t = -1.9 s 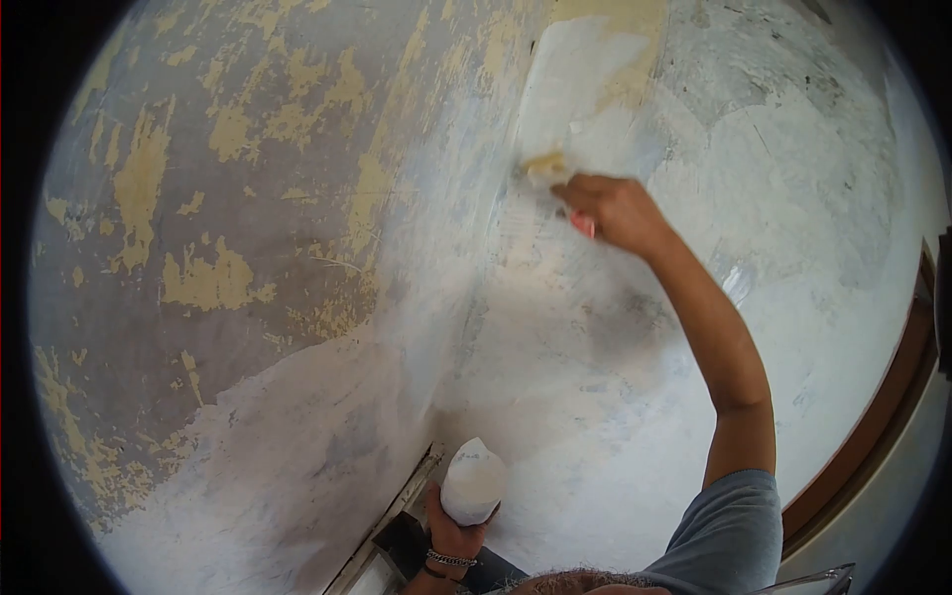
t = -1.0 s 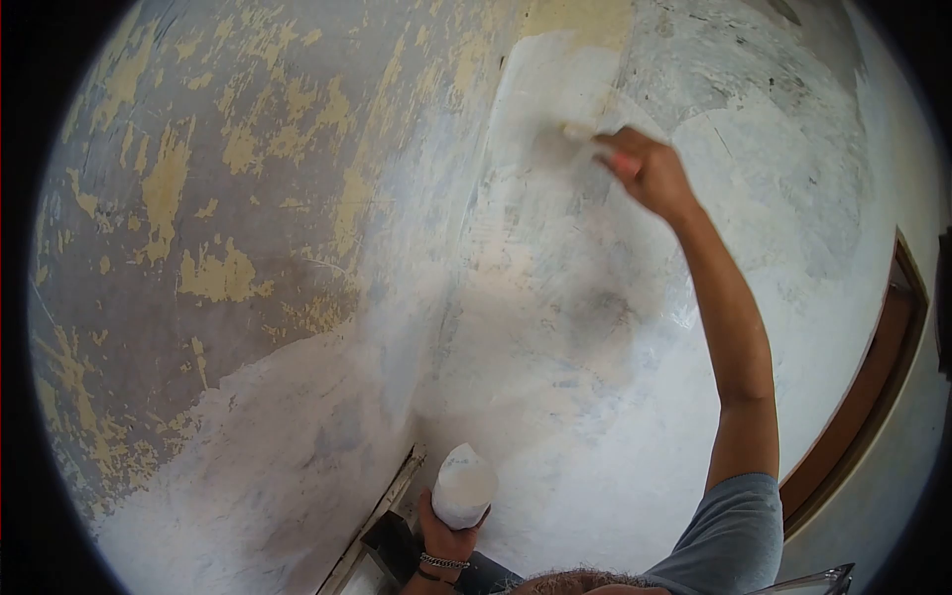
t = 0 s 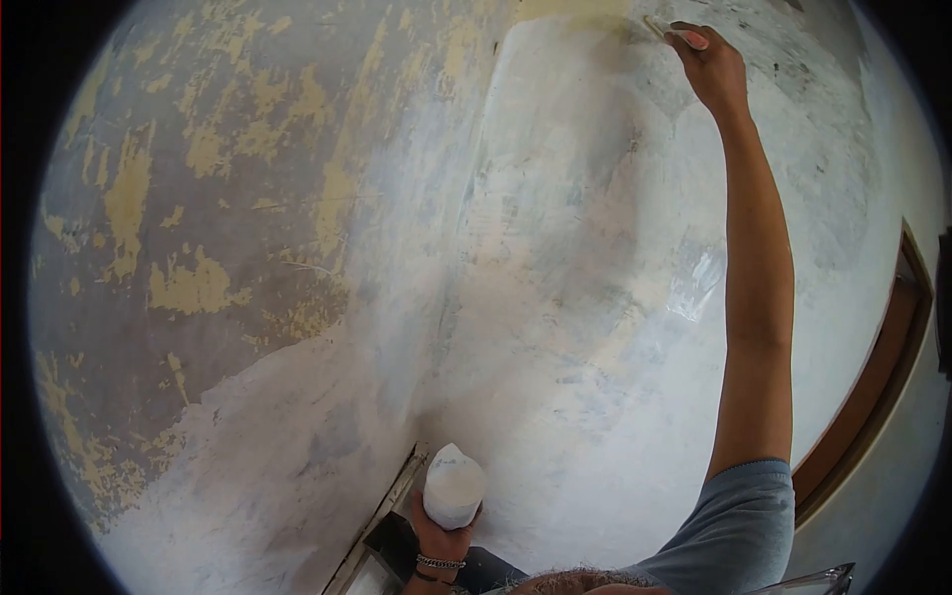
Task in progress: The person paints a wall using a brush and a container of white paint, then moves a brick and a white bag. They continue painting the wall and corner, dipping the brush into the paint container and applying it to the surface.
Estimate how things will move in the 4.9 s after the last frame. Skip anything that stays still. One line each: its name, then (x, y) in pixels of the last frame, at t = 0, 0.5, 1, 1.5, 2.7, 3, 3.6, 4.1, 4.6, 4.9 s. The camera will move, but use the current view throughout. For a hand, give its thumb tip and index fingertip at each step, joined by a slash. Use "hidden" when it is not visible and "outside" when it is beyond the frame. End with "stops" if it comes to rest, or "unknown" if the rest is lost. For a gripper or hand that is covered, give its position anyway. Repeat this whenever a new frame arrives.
paintbrush with red-tipped handle: (672, 33) (628, 152) (527, 96) (552, 93) (512, 173) (486, 322) (514, 30) stops
plastic container of white paint: (454, 488) (460, 491) (441, 498) (459, 498) (465, 501) (449, 517) (434, 512) (422, 503) stops
left hand: (412, 490)/(439, 475) (419, 491)/(448, 476) (401, 500)/(427, 483) (417, 498)/(447, 483) (426, 499)/(455, 484) (411, 517)/(438, 500) (393, 513)/(423, 494) (383, 505)/(409, 486) stops
right hand: (676, 43)/(675, 34) (630, 161)/(630, 143) (541, 114)/(527, 103) (553, 83)/(558, 106) (513, 185)/(517, 173) (493, 321)/(495, 309) (505, 40)/(516, 30) (503, 38)/(522, 38) (512, 46)/(518, 22) (513, 46)/(522, 34)

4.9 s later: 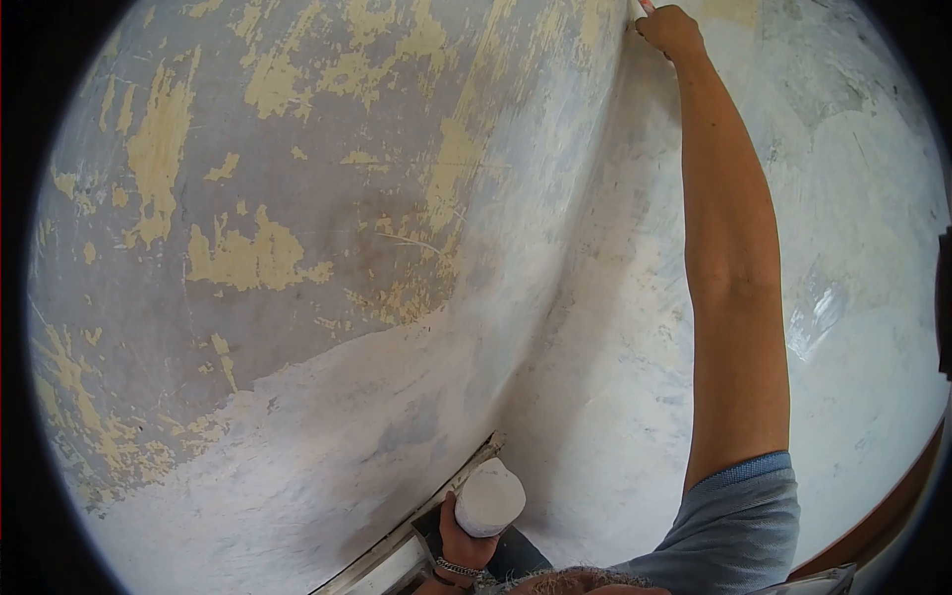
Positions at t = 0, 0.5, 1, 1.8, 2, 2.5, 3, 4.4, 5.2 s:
paintbrush with red-tipped handle: (646, 6) (645, 8) (674, 38) (629, 564) (623, 590) (613, 545) (644, 515) (602, 554) (647, 474)
plastic container of white paint: (489, 498) (489, 499) (491, 513) (503, 550) (508, 551) (493, 554) (497, 537) (517, 530) (531, 461)
left hand: (446, 494)/(479, 478) (446, 495)/(479, 480) (448, 506)/(482, 490) (472, 542)/(508, 532) (475, 540)/(510, 528) (463, 549)/(493, 534) (462, 533)/(492, 516) (480, 520)/(513, 510) (500, 462)/(527, 444)
right hand: (643, 25)/(651, 14) (638, 27)/(653, 39) (654, 61)/(664, 74) (629, 566)/(634, 560) (616, 586)/(621, 587) (624, 544)/(613, 546) (682, 520)/(664, 516) (617, 573)/(610, 551) (669, 482)/(662, 467)

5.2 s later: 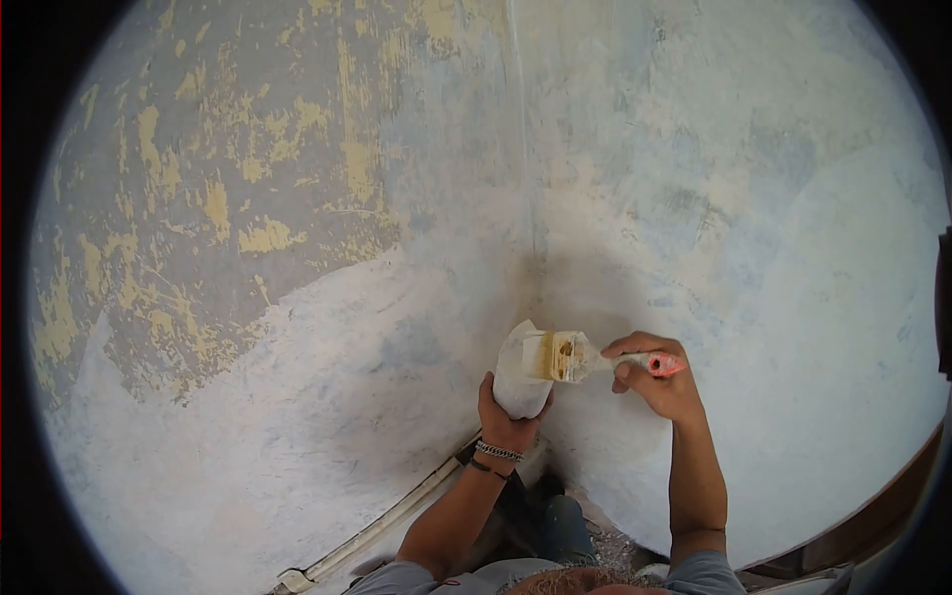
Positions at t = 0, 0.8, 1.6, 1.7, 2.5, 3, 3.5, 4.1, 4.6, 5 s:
paintbrush with red-tipped handle: (592, 358) (601, 231) outside outside (555, 174) (548, 56) (525, 86) (534, 201) (543, 259) (550, 299)
plastic container of white paint: (522, 372) (512, 302) (498, 387) (500, 387) (513, 428) (487, 437) (476, 433) (478, 449) (474, 465) (474, 472)
left hand: (491, 372)/(519, 358) (478, 309)/(504, 295) (459, 386)/(489, 370) (459, 386)/(490, 370) (471, 425)/(505, 409) (444, 434)/(478, 418) (434, 428)/(469, 413) (439, 441)/(471, 428) (435, 459)/(465, 444) (435, 466)/(465, 452)
right hand: (619, 367)/(609, 352) (629, 210)/(618, 214) outside outside (574, 176)/(572, 179) (563, 51)/(563, 58) (530, 83)/(532, 68) (540, 217)/(539, 196) (547, 276)/(545, 259) (554, 317)/(550, 304)

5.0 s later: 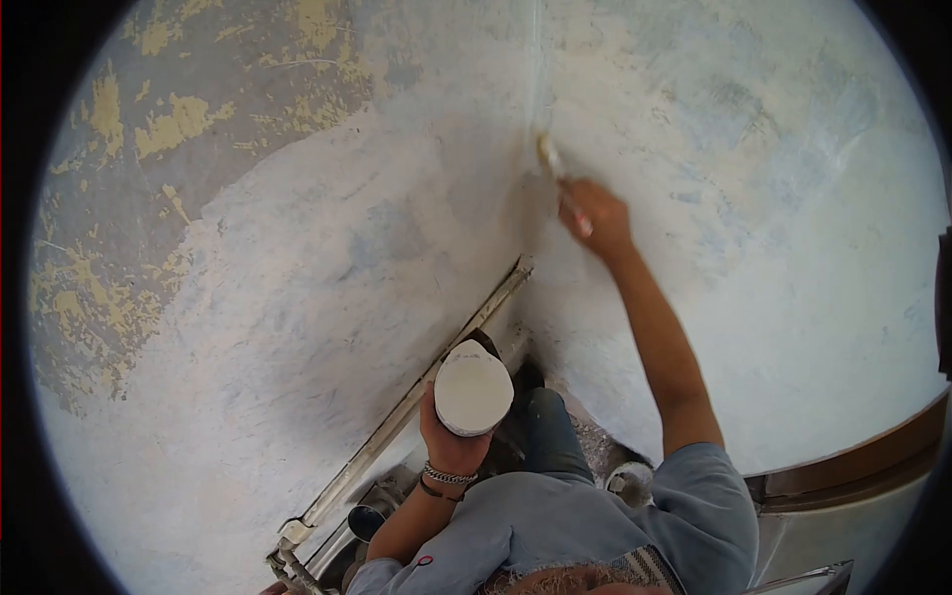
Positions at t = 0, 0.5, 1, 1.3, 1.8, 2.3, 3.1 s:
paintbrush with red-tipped handle: (561, 178) (548, 179) hidden hidden outside outside (582, 30)
plastic container of white paint: (473, 390) (470, 397) (464, 393) (459, 387) (468, 387) (468, 408) (469, 410)
left hand: (426, 387)/(460, 365) (423, 397)/(459, 373) (418, 393)/(451, 369) (413, 390)/(447, 364) (423, 392)/(459, 364) (424, 410)/(455, 383) (426, 408)/(459, 382)
right hand: (564, 200)/(561, 184) (548, 194)/(550, 180) outside unknown

